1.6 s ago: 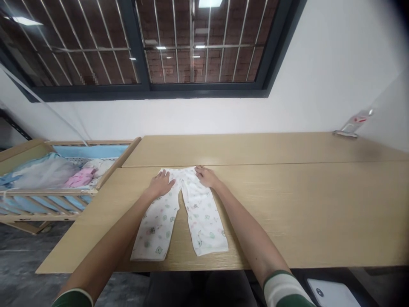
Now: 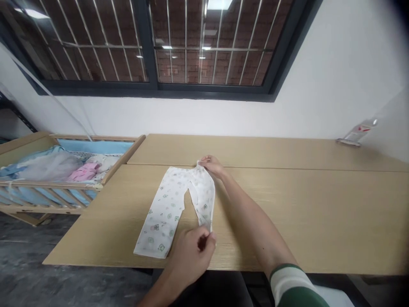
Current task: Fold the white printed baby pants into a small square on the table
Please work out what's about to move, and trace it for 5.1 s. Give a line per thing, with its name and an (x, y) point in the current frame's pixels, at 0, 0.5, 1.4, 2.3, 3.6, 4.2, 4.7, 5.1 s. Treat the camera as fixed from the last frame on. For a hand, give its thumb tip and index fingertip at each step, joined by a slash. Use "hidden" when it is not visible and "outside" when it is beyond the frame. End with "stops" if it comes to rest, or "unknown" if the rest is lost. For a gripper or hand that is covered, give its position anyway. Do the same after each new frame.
white printed baby pants: (179, 203) (166, 212) (162, 207) (162, 207) (162, 207) (189, 220) (190, 215) (191, 197)
left hand: (213, 233)/(205, 250) (152, 238)/(145, 260) (166, 265)/(160, 246) (167, 268)/(170, 245) (176, 267)/(179, 253) (170, 258)/(177, 255) (173, 246)/(178, 244) (180, 197)/(176, 201)
right hand: (198, 163)/(203, 160) (169, 166)/(171, 162) (141, 247)/(129, 231) (169, 181)/(166, 172) (191, 278)/(186, 249) (207, 262)/(201, 260) (207, 252)/(201, 251) (204, 191)/(204, 188)

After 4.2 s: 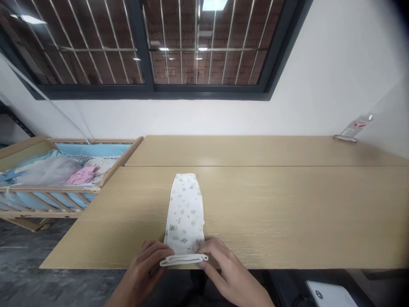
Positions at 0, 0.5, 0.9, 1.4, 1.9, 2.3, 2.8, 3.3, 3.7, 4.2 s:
white printed baby pants: (185, 219) (187, 214) (187, 196) (188, 192) (186, 192) (186, 192) (189, 193) (193, 187) (192, 183) (192, 181)
left hand: (167, 258)/(174, 254) (171, 246)/(176, 244) (176, 197)/(172, 201) (181, 189)/(177, 181) (196, 222)/(189, 208) (195, 222)/(190, 205) (179, 208)/(181, 210) (185, 201)/(184, 198) (184, 180)/(179, 183) (182, 178)/(178, 174)
right hand: (203, 260)/(198, 259) (204, 250)/(198, 250) (200, 190)/(200, 187) (198, 175)/(198, 173) (174, 204)/(168, 196) (183, 183)/(181, 173) (191, 194)/(190, 189) (199, 197)/(194, 193) (201, 179)/(201, 177) (201, 178)/(206, 172)

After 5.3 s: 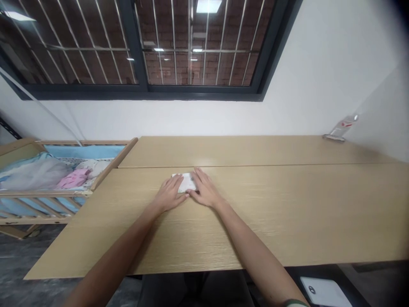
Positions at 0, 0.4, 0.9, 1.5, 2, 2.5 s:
white printed baby pants: (185, 182) (185, 181) (186, 187) (186, 195) stops
left hand: (187, 195)/(182, 178) (180, 189)/(182, 178) (179, 187)/(176, 177) (179, 198)/(177, 191) (196, 220)/(187, 202) (196, 221)/(187, 205)
right hand: (188, 190)/(191, 173) (194, 189)/(189, 175) (193, 175)/(199, 167) (189, 183)/(188, 176) (179, 198)/(172, 185) (180, 192)/(176, 182)

